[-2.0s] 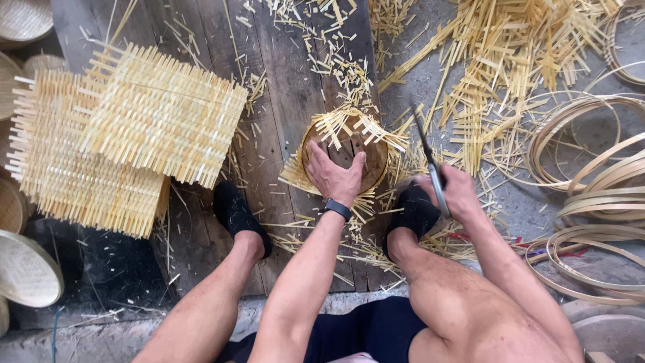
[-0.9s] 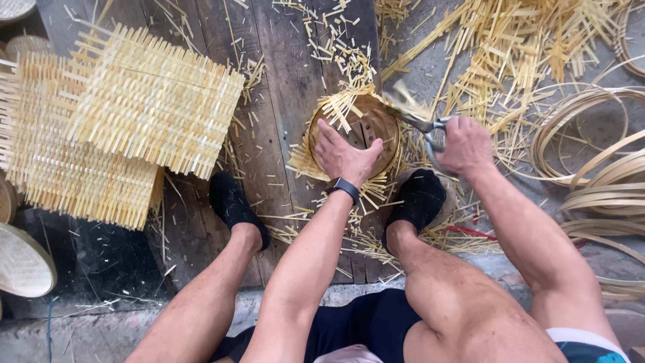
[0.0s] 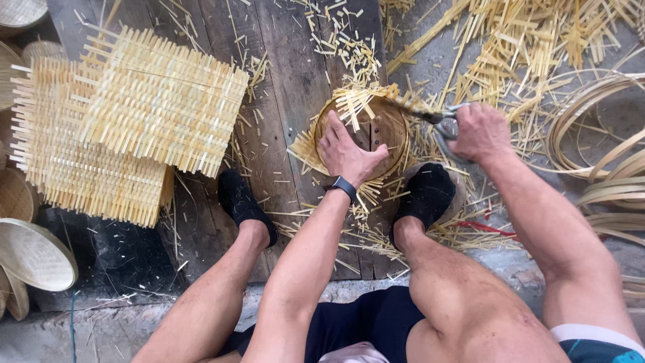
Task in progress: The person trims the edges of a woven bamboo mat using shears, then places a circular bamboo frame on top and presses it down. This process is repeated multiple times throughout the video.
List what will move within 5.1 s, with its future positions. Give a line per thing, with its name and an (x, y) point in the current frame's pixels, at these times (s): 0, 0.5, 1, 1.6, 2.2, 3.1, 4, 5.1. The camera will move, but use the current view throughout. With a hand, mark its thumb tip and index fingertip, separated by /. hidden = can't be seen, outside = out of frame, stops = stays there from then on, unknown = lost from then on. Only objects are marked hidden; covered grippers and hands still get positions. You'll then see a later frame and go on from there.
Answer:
large metal shears: (435, 118) (426, 102) (419, 110) (455, 146) (416, 120) (411, 112) (415, 114) (404, 112)
round wooden mold with handle: (363, 135) (363, 140) (363, 141) stops
left hand: (382, 148)/(327, 110) (377, 160)/(336, 108) (367, 175)/(359, 109) (387, 153)/(324, 125) (379, 168)/(345, 114) (362, 184)/(377, 120) (377, 170)/(336, 118) (381, 172)/(340, 122)
right hand: (440, 132)/(468, 126) (448, 108)/(452, 105) (428, 124)/(449, 108) (455, 162)/(464, 156) (429, 130)/(450, 123) (423, 126)/(450, 106) (431, 119)/(452, 110) (432, 114)/(444, 106)

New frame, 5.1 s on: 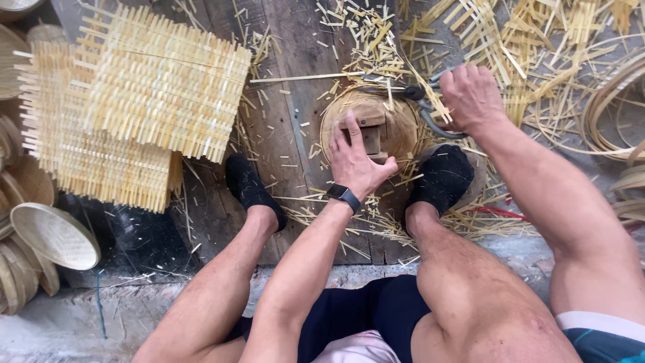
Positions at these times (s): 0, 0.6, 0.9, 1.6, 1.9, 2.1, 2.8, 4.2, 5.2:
large metal shears: (416, 94) (426, 104) (412, 101) (429, 110) (498, 72) (497, 78) stops
round wooden mold with handle: (371, 132) (372, 140) (371, 141) (370, 142) (369, 146) (372, 141) (377, 147) (376, 128) (397, 141)
round woven bamboo tray: (371, 132) (371, 141) (370, 141) (369, 143) (370, 147) (373, 141) (377, 147) (376, 128) (386, 124)
left hand: (390, 160)/(345, 108) (373, 178)/(369, 114) (370, 179)/(368, 115) (377, 178)/(362, 115) (358, 116)/(339, 93) (364, 103)/(358, 92) (368, 107)/(362, 99) (359, 168)/(361, 169) (368, 132)/(368, 118)
right hand: (448, 94)/(461, 86) (455, 113)/(473, 97) (437, 117)/(455, 94) (454, 119)/(473, 119) (488, 107)/(528, 83) (457, 123)/(473, 111) (411, 131)/(421, 126) (410, 148)/(410, 151) (388, 156)/(406, 124)

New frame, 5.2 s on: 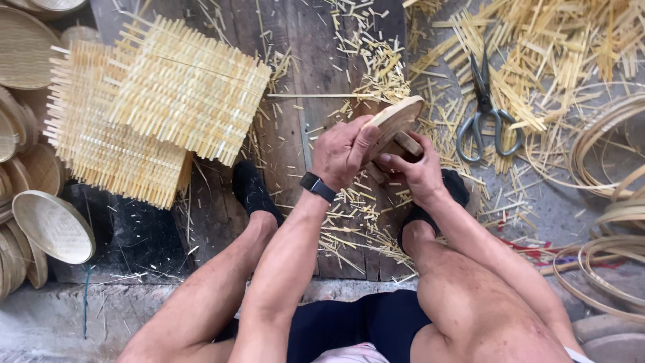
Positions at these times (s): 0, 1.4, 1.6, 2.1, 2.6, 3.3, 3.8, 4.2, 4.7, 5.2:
round wooden mold with handle: (395, 143) (383, 143) (369, 144) (361, 135) hidden hidden hidden hidden hidden hidden
woven bamboo mat: (190, 91) (190, 91) (190, 91) (179, 65) (356, 128) (361, 112) (355, 125) stops
circular bamboo hoop: hidden hidden hidden hidden hidden hidden hidden (426, 159) (374, 141) (341, 125)
left hand: (372, 127)/(371, 117) (360, 139)/(363, 143) (325, 133)/(320, 126) (219, 96)/(212, 87) (351, 196)/(351, 173) (309, 131)/(298, 119) (256, 119)/(234, 109) (332, 83)/(343, 58) (285, 112)/(301, 134) (258, 102)/(270, 128)
right hand: (386, 157)/(403, 132) (424, 150)/(402, 129) (404, 146)/(396, 145) (413, 144)/(407, 138) (404, 135)/(407, 127) (476, 115)/(488, 110) (565, 157)/(565, 159) (572, 189)/(554, 166) (480, 86)/(441, 107) (444, 103)/(416, 130)

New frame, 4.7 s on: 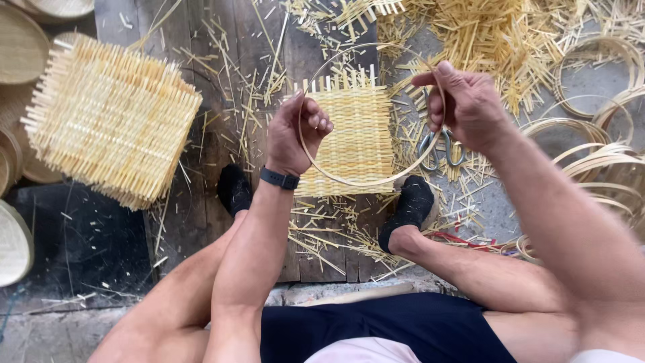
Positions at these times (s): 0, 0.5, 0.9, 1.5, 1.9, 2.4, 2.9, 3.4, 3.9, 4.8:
woven bamboo mat: (343, 138) (343, 138) (343, 138) (343, 138) (343, 138) (343, 138) (337, 138) (353, 134) (343, 146) (340, 154)
circular bamboo hoop: (371, 114) (340, 112) (337, 117) (335, 142) (339, 143) (341, 143) (338, 147) (348, 141) (343, 147) (340, 152)
left hand: (297, 94)/(311, 112) (269, 93)/(277, 115) (275, 110)/(283, 117) (293, 147)/(289, 141) (297, 148)/(293, 144) (299, 148)/(294, 144) (315, 118)/(306, 111) (334, 100)/(333, 104) (333, 105)/(328, 111) (329, 109)/(315, 101)
right hand: (444, 67)/(419, 85) (416, 93)/(398, 115) (397, 112)/(390, 114) (377, 138)/(380, 132) (381, 136)/(385, 132) (383, 139)/(386, 134) (343, 164)/(354, 115) (334, 181)/(322, 146) (347, 103)/(346, 106) (323, 90)/(325, 102)

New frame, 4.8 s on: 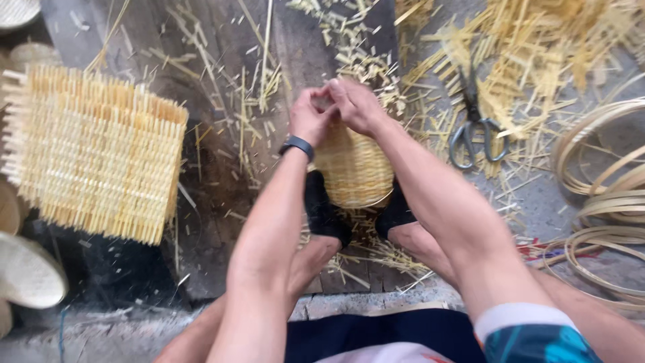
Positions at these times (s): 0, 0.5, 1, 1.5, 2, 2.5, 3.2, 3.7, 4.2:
large metal shears: (474, 115) (474, 115) (474, 115) (474, 115) (474, 115) (474, 115) (476, 132) (446, 156) (434, 133)
round wooden mold with handle: hidden hidden hidden (393, 147) (380, 165) (399, 159) (383, 145) (395, 144) (390, 142)
woven bamboo mat: (353, 161) (348, 160) (360, 154) (393, 162) (390, 167) (407, 159) (387, 142) (398, 141) (393, 141)
circular bamboo hoop: (353, 157) (351, 157) (361, 154) (373, 160) (388, 167) (405, 159) (383, 147) (392, 146) (389, 144)
left hand: (338, 103)/(321, 93) (299, 142)/(299, 145) (319, 146)/(314, 136) (394, 187)/(406, 183) (335, 192)/(339, 186) (308, 158)/(305, 153) (372, 164)/(352, 116) (407, 164)/(368, 121) (407, 164)/(369, 119)
right hand: (329, 90)/(333, 99) (296, 132)/(319, 124) (384, 84)/(396, 109) (509, 163)/(514, 156) (362, 193)/(394, 134) (374, 176)/(401, 121) (471, 163)/(478, 150) (448, 176)/(471, 162) (442, 149)/(468, 144)

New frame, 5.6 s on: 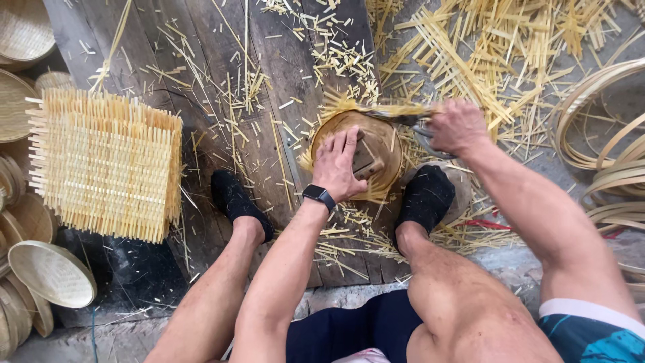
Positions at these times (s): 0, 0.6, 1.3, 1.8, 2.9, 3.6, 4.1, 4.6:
large metal shears: (409, 120) (415, 119) (394, 117) (399, 116) (417, 118) (391, 106) (390, 114) (390, 118)
left hand: (363, 182)/(355, 125) (372, 166)/(331, 120) (356, 172)/(348, 124) (375, 162)/(330, 134) (365, 174)/(315, 132) (365, 172)/(318, 136) (352, 185)/(331, 131) (338, 194)/(348, 135)
right hand: (434, 124)/(447, 123) (435, 126)/(443, 119) (416, 121)/(435, 114) (413, 133)/(439, 111) (429, 111)/(443, 112) (417, 108)/(426, 100) (410, 124)/(422, 102) (407, 129)/(424, 112)

